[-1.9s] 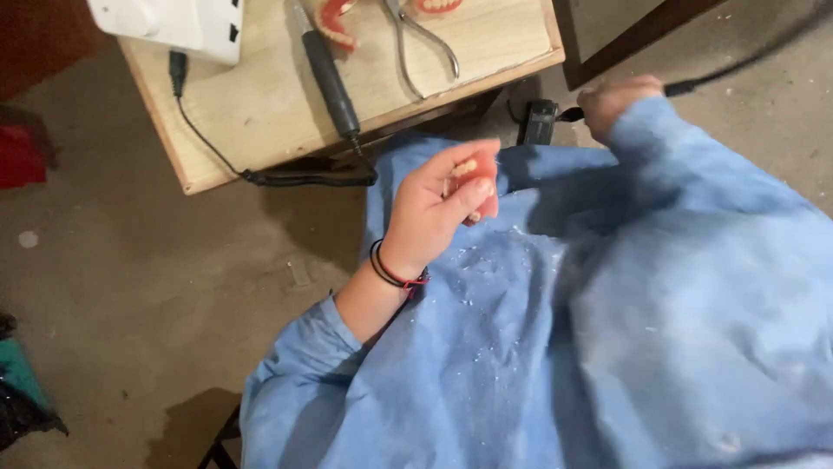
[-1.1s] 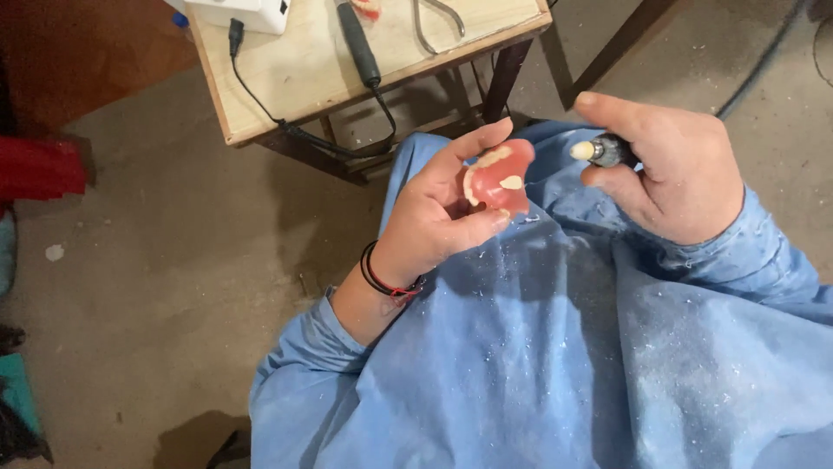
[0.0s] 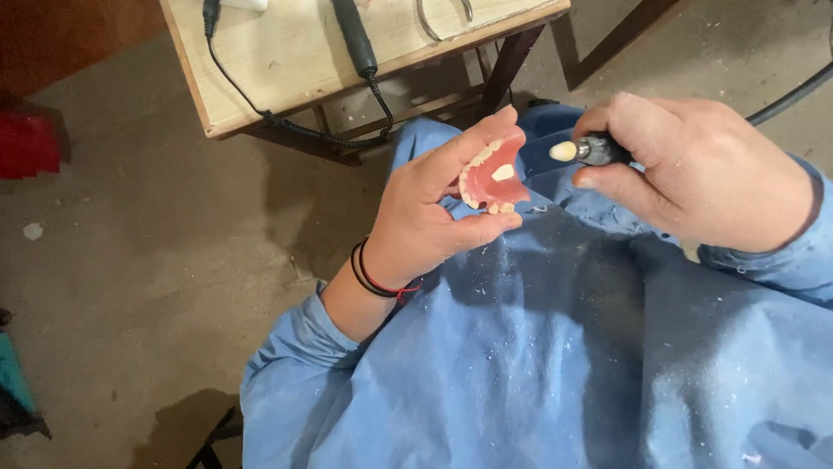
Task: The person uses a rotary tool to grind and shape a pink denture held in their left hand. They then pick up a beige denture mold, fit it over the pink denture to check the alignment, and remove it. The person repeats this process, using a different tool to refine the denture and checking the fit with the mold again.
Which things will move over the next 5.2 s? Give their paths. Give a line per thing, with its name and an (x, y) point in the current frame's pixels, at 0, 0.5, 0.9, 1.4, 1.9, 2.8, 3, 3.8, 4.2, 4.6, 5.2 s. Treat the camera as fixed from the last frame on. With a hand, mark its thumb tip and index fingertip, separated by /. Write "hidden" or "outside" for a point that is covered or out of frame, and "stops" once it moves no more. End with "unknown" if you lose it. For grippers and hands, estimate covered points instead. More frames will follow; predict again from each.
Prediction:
pink partial denture: (495, 173) (496, 170) (506, 164) (513, 160) stops
black rotary tool with cream bur: (599, 150) (570, 162) stops
left hand: (517, 220)/(507, 118) (514, 213)/(519, 113) (519, 206)/(529, 107) (513, 185)/(537, 107) (515, 177)/(536, 108) (524, 183)/(545, 113) (523, 188)/(547, 115) (523, 191)/(545, 114) (527, 189)/(547, 112) (530, 193)/(549, 114) (527, 187)/(546, 112)
right hand: (582, 179)/(585, 133) (547, 199)/(590, 150) (548, 189)/(599, 153) (547, 188)/(607, 158) (545, 185)/(608, 161) (550, 190)/(608, 162) (553, 190)/(603, 160) (555, 185)/(609, 161) (554, 181)/(607, 153) (556, 183)/(611, 160) (552, 183)/(612, 159)

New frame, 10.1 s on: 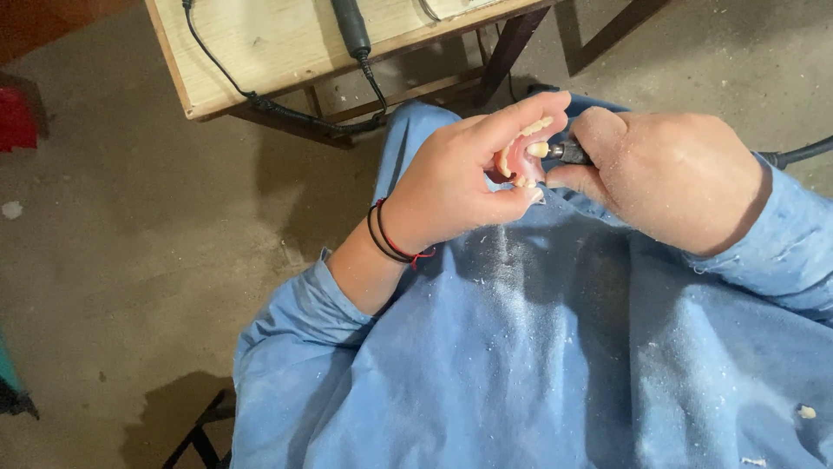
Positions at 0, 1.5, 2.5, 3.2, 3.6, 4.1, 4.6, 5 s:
left hand: (526, 187)/(558, 103) (526, 183)/(556, 101) (526, 182)/(553, 96) (523, 179)/(554, 94) (522, 168)/(557, 104) (524, 174)/(560, 109) (522, 182)/(559, 110) (520, 182)/(558, 104)

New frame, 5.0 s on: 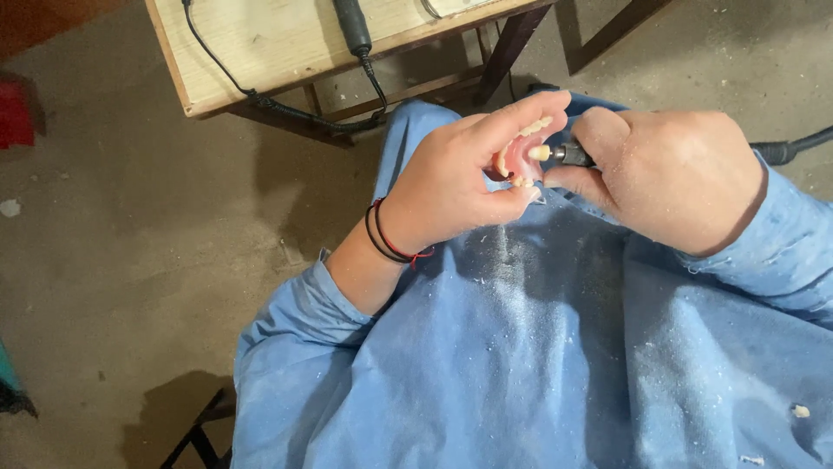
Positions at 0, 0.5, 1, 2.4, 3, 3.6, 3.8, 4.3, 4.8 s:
black rotary tool with cream bur: (574, 154) (590, 156) (592, 144) hidden hidden hidden hidden hidden hidden
left hand: (520, 180)/(559, 101) (522, 170)/(560, 101) (521, 181)/(558, 100) (520, 178)/(554, 84) stops
right hand: (548, 173)/(622, 156) (550, 170)/(621, 161) (551, 169)/(616, 156) (553, 163)/(605, 154) (548, 168)/(604, 132) (547, 165)/(600, 134) (547, 166)/(602, 125) (547, 165)/(603, 135) (545, 165)/(609, 136)

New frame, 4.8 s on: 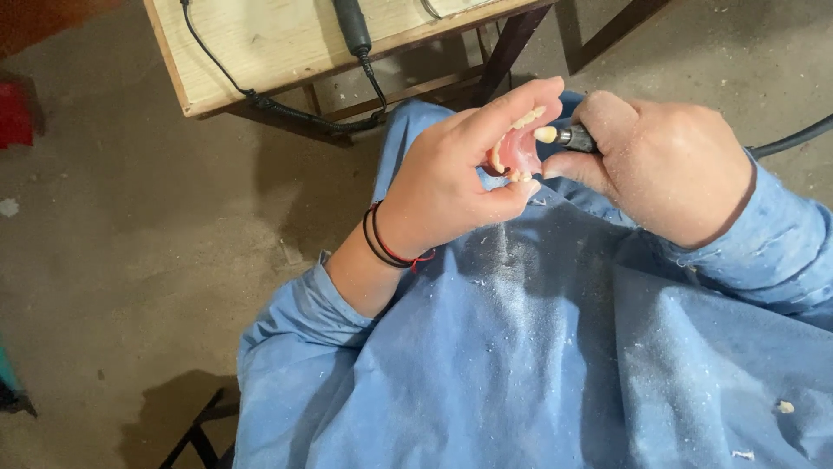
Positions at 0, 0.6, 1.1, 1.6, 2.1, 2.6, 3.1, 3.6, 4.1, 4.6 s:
pink partial denture: (518, 146) (503, 133) (489, 91) (460, 74) (455, 107) (406, 88) (399, 83) outside (530, 17) (550, 6)
black rotary tool with cream bur: (579, 138) (647, 82) (613, 63) outside stops
left hand: (521, 176)/(553, 89) (514, 172)/(527, 79) (504, 139)/(502, 29) (477, 123)/(461, 17) (440, 133)/(453, 51) (400, 95)/(384, 84) (392, 83)/(389, 83) outside outside outside
right hand: (546, 167)/(611, 138) (602, 93)/(669, 87) (591, 82)/(580, 68) (539, 70)/(576, 85) (477, 121)/(475, 95) (425, 105)/(431, 97) (402, 109)/(403, 92) outside (554, 15)/(552, 5) outside

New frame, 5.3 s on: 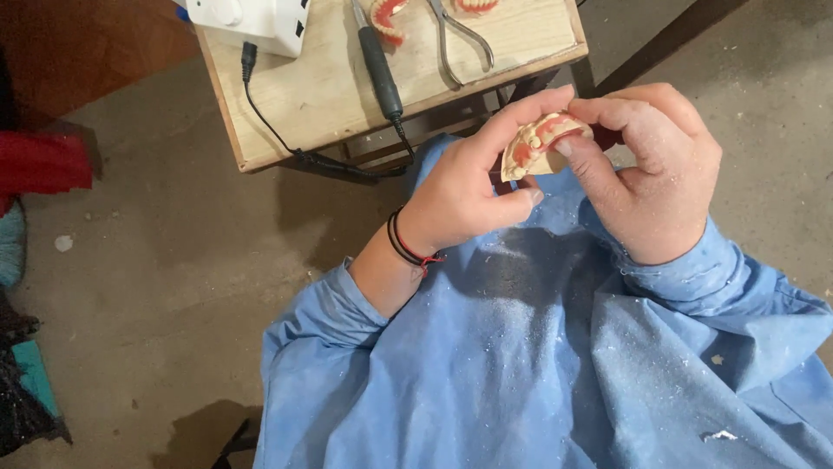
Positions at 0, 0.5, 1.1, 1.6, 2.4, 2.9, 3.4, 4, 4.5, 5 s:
pink partial denture: (547, 138) (561, 163) (576, 189) (585, 218) (576, 221) (567, 194) (566, 206) (566, 197) (563, 198) (557, 206)
beige denture mold: (534, 151) (555, 153) (574, 171) (582, 202) (575, 206) (558, 178) (554, 188) (544, 183) (543, 170) (539, 181)
left hand: (528, 191)/(563, 94) (552, 191)/(550, 122) (574, 202)/(575, 149) (578, 220)/(584, 176) (565, 234)/(578, 184) (566, 206)/(559, 155) (568, 219)/(567, 165) (574, 216)/(562, 144) (533, 186)/(543, 137) (534, 196)/(542, 158)
right hand: (567, 122)/(574, 112) (570, 166)/(592, 128) (597, 208)/(586, 155) (587, 228)/(598, 173) (575, 238)/(588, 182) (605, 213)/(578, 157) (601, 221)/(583, 172) (608, 207)/(574, 167) (604, 206)/(573, 164) (586, 222)/(571, 180)

